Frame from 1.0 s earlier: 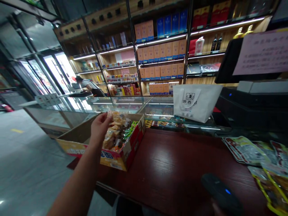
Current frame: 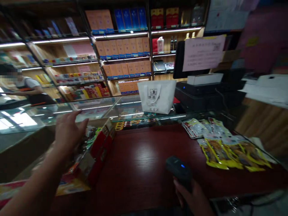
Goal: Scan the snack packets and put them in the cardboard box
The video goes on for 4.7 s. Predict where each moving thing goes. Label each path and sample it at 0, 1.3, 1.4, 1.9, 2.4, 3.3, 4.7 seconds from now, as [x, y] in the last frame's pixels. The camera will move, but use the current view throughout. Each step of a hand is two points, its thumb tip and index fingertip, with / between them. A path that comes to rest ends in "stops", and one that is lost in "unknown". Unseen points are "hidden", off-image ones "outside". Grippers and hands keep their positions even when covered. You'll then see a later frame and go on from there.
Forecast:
black barcode scanner: [179, 170] [271, 197] [273, 199] [251, 188] [193, 178] [186, 172] [239, 179]
yellow snack packet: [213, 154] [212, 145] [210, 139] [178, 148] [153, 158] [130, 147] [121, 138]
yellow snack packet: [223, 154] [223, 154] [223, 154] [223, 154] [223, 154] [223, 154] [221, 144]
left hand: [91, 119]/[86, 114] [218, 142]/[213, 143] [214, 140]/[210, 141] [183, 153]/[175, 150] [156, 167]/[149, 170] [130, 150]/[125, 151] [212, 152]/[204, 144]
right hand: [175, 179]/[176, 189] [255, 199]/[240, 207] [258, 200]/[240, 202] [233, 190]/[230, 209] [184, 191]/[186, 210] [178, 183]/[178, 195] [226, 182]/[220, 193]

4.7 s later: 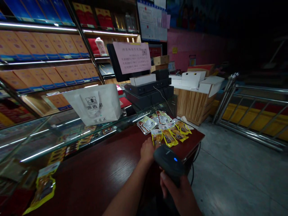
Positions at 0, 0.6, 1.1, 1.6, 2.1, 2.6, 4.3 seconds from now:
black barcode scanner: [170, 163] [161, 168] [141, 180] [134, 186] [136, 184] [138, 184] hidden
yellow snack packet: [157, 138] [134, 167] [115, 185] [112, 189] [75, 184] [65, 175] [67, 173]
yellow snack packet: [169, 137] [169, 137] [169, 137] [169, 137] [169, 137] [169, 137] [112, 168]
left hand: [158, 145]/[153, 141] [136, 173]/[130, 171] [115, 195]/[115, 192] [110, 199]/[112, 197] [77, 187]/[74, 190] [66, 177]/[62, 181] [106, 172]/[105, 176]
right hand: [160, 172]/[161, 184] [151, 180]/[151, 183] [132, 199]/[138, 209] [127, 205]/outside [129, 202]/[135, 214] [132, 203]/[138, 214] unknown

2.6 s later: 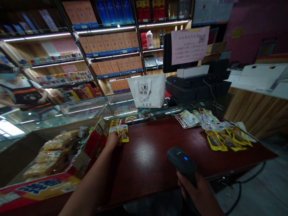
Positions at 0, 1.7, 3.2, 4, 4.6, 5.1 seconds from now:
black barcode scanner: [182, 161] hidden [169, 145] [175, 144] [244, 152] outside
yellow snack packet: [214, 139] [156, 141] [127, 131] [115, 132] stops
yellow snack packet: [228, 139] [228, 139] [228, 139] [228, 139] [228, 139] [219, 124]
left hand: [124, 134]/[121, 136] [153, 141]/[150, 144] [125, 136]/[123, 136] [110, 137]/[109, 137] [210, 135]/[205, 129] [215, 127]/[213, 127]

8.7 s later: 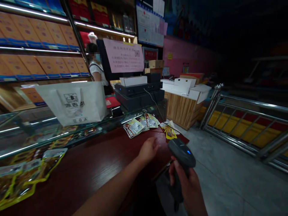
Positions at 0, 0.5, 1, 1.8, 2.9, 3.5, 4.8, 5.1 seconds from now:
black barcode scanner: [182, 155] [202, 162] [179, 161] [125, 183] [105, 192] [122, 177] hidden [157, 161]
yellow snack packet: [169, 130] [164, 135] [140, 161] [85, 185] [66, 187] [21, 183] [23, 181] [23, 181]
left hand: [159, 145]/[158, 140] [164, 139]/[164, 142] [139, 162]/[135, 167] [80, 205]/[84, 207] [60, 206]/[64, 209] [10, 190]/[4, 196] [133, 133]/[127, 134] [133, 132]/[125, 133]
right hand: [174, 160]/[169, 163] [193, 168]/[186, 166] [170, 168]/[167, 165] [111, 207]/outside outside [112, 196]/[115, 209] unknown

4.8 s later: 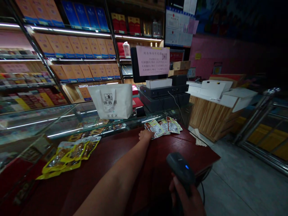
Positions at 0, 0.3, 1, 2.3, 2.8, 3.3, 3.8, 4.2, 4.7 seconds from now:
black barcode scanner: hidden [180, 169] [180, 172] [138, 188] [135, 187] [136, 187] [141, 183] [141, 183] [146, 180]
pale green and silver snack packet: [153, 128] [153, 129] [145, 132] [99, 159] [100, 158] [98, 159] [49, 201] [46, 204] [44, 200]
left hand: [154, 133]/[148, 132] [154, 131]/[146, 131] [148, 135]/[143, 137] [103, 168]/[100, 169] [101, 168]/[99, 167] [96, 168]/[95, 168] [43, 206]/[42, 203] outside/[32, 210] [58, 200]/[60, 192]

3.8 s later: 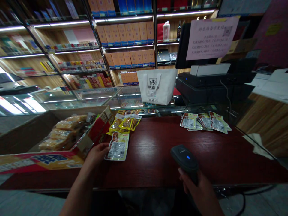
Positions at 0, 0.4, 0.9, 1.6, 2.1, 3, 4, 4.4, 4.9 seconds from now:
black barcode scanner: [185, 160] [184, 160] [190, 160] [200, 151] [199, 151] [202, 155] [194, 167] [191, 167] [193, 169]
pale green and silver snack packet: [118, 146] [113, 147] [112, 144] [109, 147] stops
pale green and silver snack packet: [189, 121] [189, 121] [189, 121] [189, 121] [187, 119] [173, 144] [158, 130] [159, 131] [149, 137]
left hand: [114, 147]/[113, 146] [103, 150]/[106, 148] [119, 148]/[118, 143] [185, 121]/[179, 117] [183, 123]/[180, 122] [174, 159]/[167, 154] [154, 138]/[152, 138] [153, 139]/[153, 138] [142, 140]/[141, 140]
right hand: [179, 169]/[182, 176] [179, 168]/[181, 177] [184, 168]/[186, 177] [196, 155]/[193, 165] [196, 156]/[193, 164] [189, 161]/[191, 167] [188, 178]/[190, 185] [185, 178]/[187, 183] [186, 180]/[190, 187]

